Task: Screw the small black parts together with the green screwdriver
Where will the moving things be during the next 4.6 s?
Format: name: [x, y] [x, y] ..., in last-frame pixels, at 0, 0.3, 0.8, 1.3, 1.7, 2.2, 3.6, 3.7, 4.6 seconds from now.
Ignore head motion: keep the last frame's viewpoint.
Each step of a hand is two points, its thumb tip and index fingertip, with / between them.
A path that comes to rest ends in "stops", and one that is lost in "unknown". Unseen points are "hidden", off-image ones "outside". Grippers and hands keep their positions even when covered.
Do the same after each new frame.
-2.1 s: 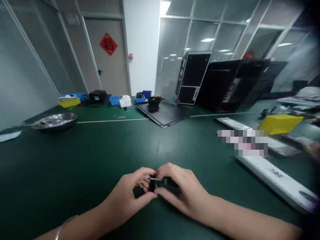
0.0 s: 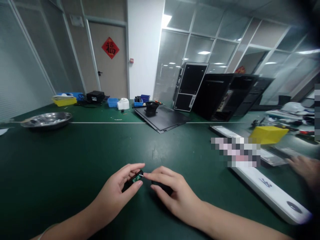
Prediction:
small black plastic housing: [134, 179] [135, 174] [138, 172] [137, 172] [137, 173] [138, 177] [139, 180] [139, 180] [141, 173]
left hand: [142, 180]/[146, 166] [141, 178]/[143, 172] [140, 174]/[144, 168] [141, 175]/[143, 166] [141, 176]/[144, 172] [141, 180]/[146, 175] [144, 185]/[149, 180] [145, 184]/[149, 179] [139, 170]/[145, 170]

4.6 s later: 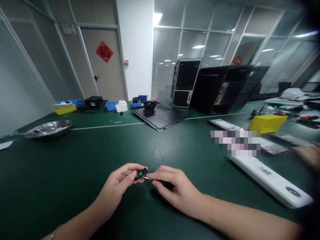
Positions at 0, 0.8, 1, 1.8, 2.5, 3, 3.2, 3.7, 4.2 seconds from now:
green screwdriver: [161, 182] [162, 180] [162, 181] [166, 175] [169, 170] [160, 188] [158, 189] [173, 176] [171, 183]
small black plastic housing: [141, 173] [138, 173] [139, 176] [139, 180] [146, 192] [145, 191] [143, 191] [142, 184] [146, 183]
small green circuit board: [140, 174] [138, 172] [140, 174] [146, 184] [152, 192] [152, 193] [154, 188] [159, 173] [156, 181]
left hand: [139, 170]/[145, 170] [140, 175]/[140, 170] [142, 178]/[145, 172] [140, 176]/[145, 176] [142, 182]/[153, 185] [150, 204]/[150, 190] [144, 195]/[149, 188] [147, 191]/[148, 177] [153, 192]/[150, 177]
right hand: [155, 183]/[144, 179] [156, 181]/[144, 175] [156, 180]/[145, 176] [161, 178]/[151, 166] [163, 172]/[162, 152] [152, 202]/[148, 188] [152, 199]/[148, 191] [159, 177]/[158, 169] [154, 188]/[153, 178]

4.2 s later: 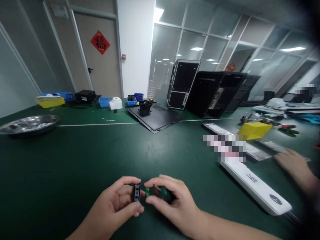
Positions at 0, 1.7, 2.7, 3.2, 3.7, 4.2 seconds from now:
green screwdriver: [163, 193] [166, 173] [151, 193] [151, 193] [151, 194] [152, 196]
small black plastic housing: [137, 193] hidden [123, 188] [125, 188] [126, 190] [127, 192]
small green circuit board: [147, 192] hidden [125, 187] [126, 187] [127, 189] [126, 190]
right hand: [146, 199]/[145, 188] [154, 174]/[154, 179] [146, 197]/[133, 186] [146, 197]/[134, 187] [146, 198]/[133, 189] [146, 201]/[134, 189]

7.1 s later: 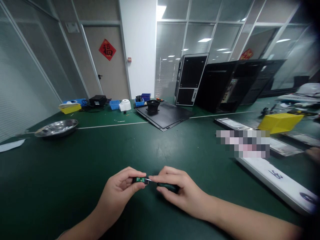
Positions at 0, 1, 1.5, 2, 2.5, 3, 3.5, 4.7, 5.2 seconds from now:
green screwdriver: [165, 186] [165, 218] outside [167, 200] [169, 189] [167, 192] [166, 193] [166, 179] [166, 180]
small black plastic housing: [141, 181] [138, 175] [139, 176] [149, 198] [153, 190] [153, 190] [151, 192] stops
small green circuit board: [141, 180] outside hidden hidden hidden hidden hidden [150, 191] [149, 193]
left hand: [145, 183]/[147, 177] [144, 176]/[142, 170] [144, 180]/[143, 174] [155, 205]/[157, 187] [155, 195]/[153, 189] [158, 197]/[156, 185] [159, 193]/[160, 183] [154, 188]/[157, 179] [158, 194]/[158, 184]
right hand: [159, 189]/[148, 180] [160, 236]/[154, 226] outside [157, 216]/[160, 190] [160, 197]/[164, 179] [158, 199]/[161, 185] [157, 201]/[158, 187] [161, 181]/[157, 173] [160, 182]/[156, 177]

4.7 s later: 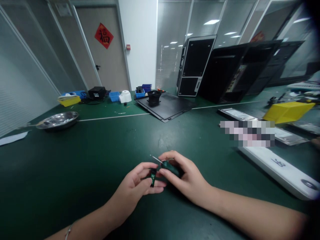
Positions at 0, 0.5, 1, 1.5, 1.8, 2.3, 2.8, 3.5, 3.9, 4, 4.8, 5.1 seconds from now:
green screwdriver: [169, 167] [168, 168] [167, 168] [166, 172] stops
small black plastic housing: [153, 177] [151, 178] [144, 164] [141, 164] [141, 166] [142, 168] [142, 168] [143, 170] [143, 169] [143, 169] [143, 169] [138, 163]
small green circuit board: [153, 179] [152, 180] [144, 164] [140, 164] [142, 166] [143, 167] [142, 168] [144, 168] [144, 167] [144, 167] [144, 166] [138, 163]
left hand: [156, 175]/[159, 168] [160, 181]/[160, 172] [145, 164]/[149, 160] [145, 167]/[149, 161] [145, 169]/[150, 163] [147, 171]/[152, 165] [147, 172]/[152, 165] [147, 171]/[152, 165] [147, 169]/[151, 163] [147, 170]/[151, 164] [147, 168]/[151, 163] [146, 166]/[146, 162]
right hand: [163, 169]/[159, 161] [162, 170]/[158, 165] [163, 171]/[154, 162] [161, 175]/[151, 169] [161, 175]/[150, 168] [161, 178]/[149, 168] [161, 178]/[149, 168] [160, 178]/[147, 167] stops

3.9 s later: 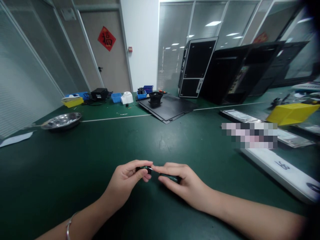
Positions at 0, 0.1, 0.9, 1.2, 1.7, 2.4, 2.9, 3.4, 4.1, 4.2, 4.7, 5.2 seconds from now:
green screwdriver: [167, 176] [167, 176] [167, 175] [167, 174] [167, 174] [167, 174] [167, 178] [168, 174] [168, 174] [170, 168] stops
small black plastic housing: [144, 170] [144, 170] [144, 169] [140, 164] [145, 164] [145, 164] [139, 166] [142, 166] [143, 167] [139, 163] [139, 168] [151, 183]
small green circuit board: [145, 167] [145, 167] [145, 167] [139, 164] [144, 163] [145, 166] [143, 165] [141, 165] [142, 166] [138, 162] [140, 168] hidden
left hand: [148, 170]/[152, 164] [148, 170]/[152, 164] [148, 169]/[152, 163] [147, 166]/[147, 163] [147, 165]/[144, 161] [149, 167]/[147, 155] [148, 170]/[143, 163] [149, 168]/[149, 161] [148, 167]/[150, 164] [147, 166]/[148, 163] [145, 174]/[146, 166] [151, 186]/[160, 175]
right hand: [160, 178]/[149, 167] [160, 178]/[149, 167] [159, 176]/[148, 166] [160, 176]/[149, 166] [160, 175]/[149, 164] [160, 176]/[149, 167] [160, 181]/[148, 171] [161, 176]/[149, 165] [161, 174]/[150, 164] [163, 169]/[153, 159] [164, 167]/[155, 157] [165, 167]/[156, 157]

